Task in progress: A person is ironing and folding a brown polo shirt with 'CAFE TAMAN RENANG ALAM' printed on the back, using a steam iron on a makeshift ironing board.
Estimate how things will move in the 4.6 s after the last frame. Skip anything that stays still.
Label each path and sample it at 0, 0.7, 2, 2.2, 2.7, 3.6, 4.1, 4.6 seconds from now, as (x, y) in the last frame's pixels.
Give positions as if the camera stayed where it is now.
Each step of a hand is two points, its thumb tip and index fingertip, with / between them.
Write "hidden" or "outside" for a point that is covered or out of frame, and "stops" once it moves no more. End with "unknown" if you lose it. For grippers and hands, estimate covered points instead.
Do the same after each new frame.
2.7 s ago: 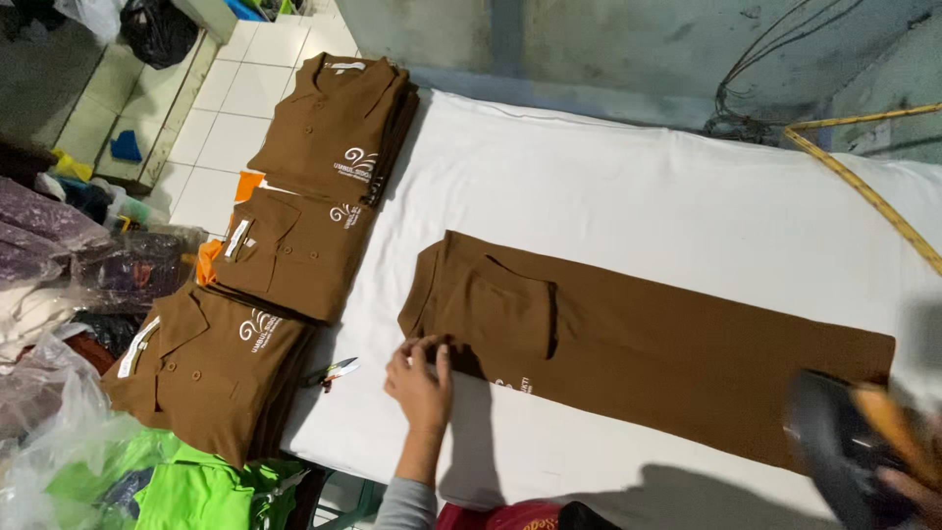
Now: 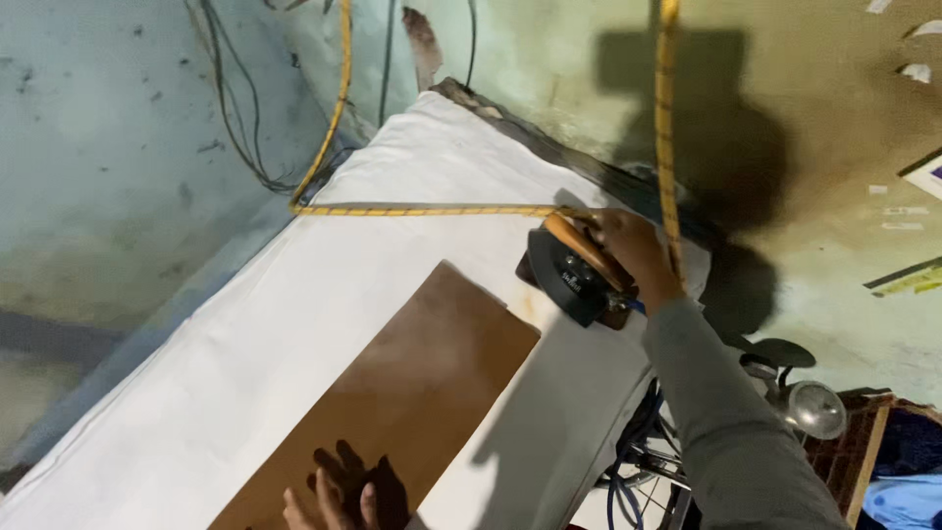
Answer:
brown polo shirt: (375, 427) (375, 427) outside outside outside outside outside outside
left hand: (375, 481)/(329, 468) (471, 418)/(424, 378) (338, 476)/(330, 461) (325, 489)/(320, 479) (331, 502)/(282, 495) (347, 454)/(299, 441) (448, 484)/(389, 444) outside
right hand: (593, 230)/(590, 225) (523, 267)/(514, 253) (349, 443)/(331, 414) (345, 442)/(321, 408) (343, 440)/(328, 399) (457, 454)/(459, 425) (440, 449)/(454, 438) (261, 466)/(240, 469)

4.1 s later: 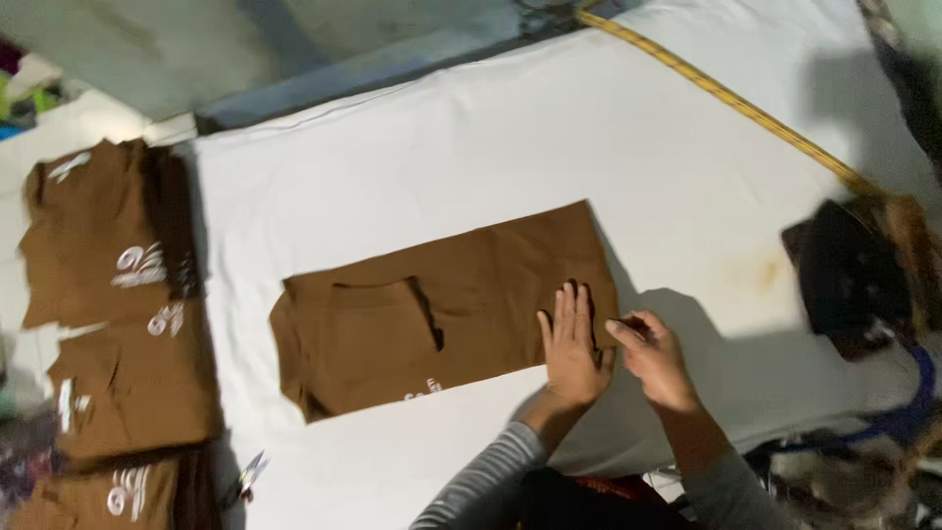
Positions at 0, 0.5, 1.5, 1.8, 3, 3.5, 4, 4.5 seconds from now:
brown polo shirt: (449, 312) (397, 326) (346, 338) (351, 336) (366, 336) (308, 364) (576, 282) (610, 278)
left hand: (602, 361)/(583, 295) (424, 344)/(440, 323) (283, 398)/(310, 396) (301, 418)/(299, 417) (315, 412)/(312, 416) (251, 462)/(244, 447) (489, 219)/(509, 202) (525, 228)/(533, 215)
right hand: (608, 330)/(619, 330) (476, 235)/(459, 226) (364, 257)/(355, 242) (379, 316)/(377, 271) (311, 299)/(306, 278) (363, 295)/(341, 265) (635, 371)/(641, 351) (545, 362)/(544, 351)

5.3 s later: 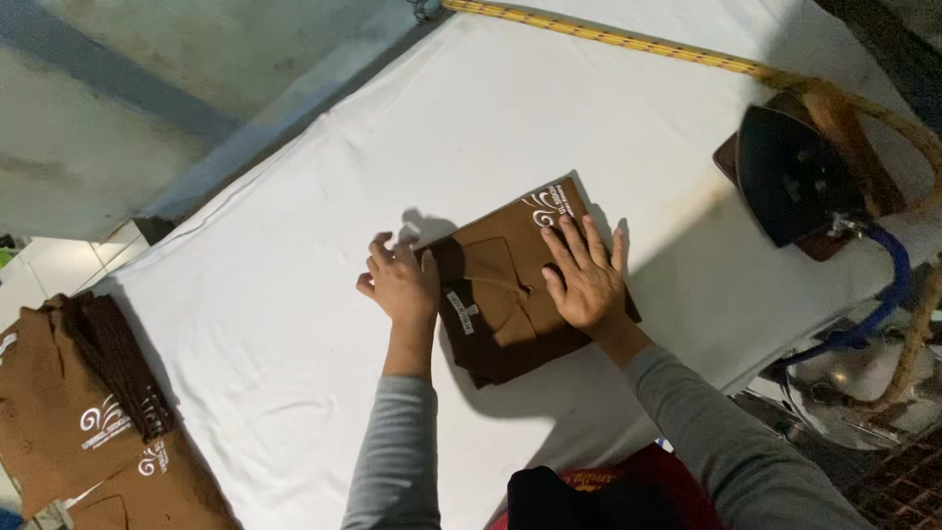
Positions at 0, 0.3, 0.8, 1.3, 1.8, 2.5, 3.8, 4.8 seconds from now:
black steam iron with wooden handle: (802, 171) (802, 171) (802, 171) (802, 171) (802, 171) (787, 172) (515, 285) (527, 335)
left hand: (428, 262)/(414, 252) (531, 297)/(501, 288) (524, 308)/(504, 305) (528, 307)/(504, 304) (526, 308)/(512, 296) (518, 318)/(502, 300) (431, 294)/(421, 287) (359, 462)/(351, 446)
right hand: (546, 278)/(545, 237) (547, 277)/(546, 238) (612, 281)/(612, 261) (640, 334)/(638, 330) (567, 290)/(573, 245) (811, 169)/(837, 162) (512, 292)/(521, 272) (550, 373)/(530, 351)

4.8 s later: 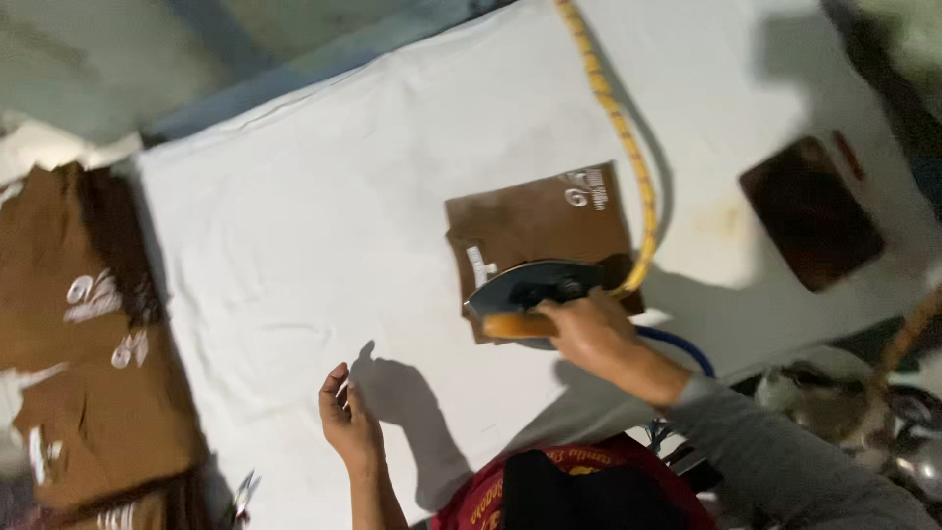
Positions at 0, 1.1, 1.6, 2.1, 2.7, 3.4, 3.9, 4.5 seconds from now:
brown polo shirt: (542, 247) (542, 247) (542, 247) (542, 247) (544, 264) (552, 271) (465, 300) (221, 394)
black steam iron with wooden handle: (537, 305) (728, 224) (880, 209) (812, 209) (816, 224) hidden hidden hidden
right hand: (555, 341)/(539, 318) (737, 238)/(731, 230) (881, 183)/(854, 207) (854, 186)/(864, 185) (546, 198)/(533, 190) (520, 214)/(510, 194) (538, 237)/(526, 206) (284, 347)/(275, 318)

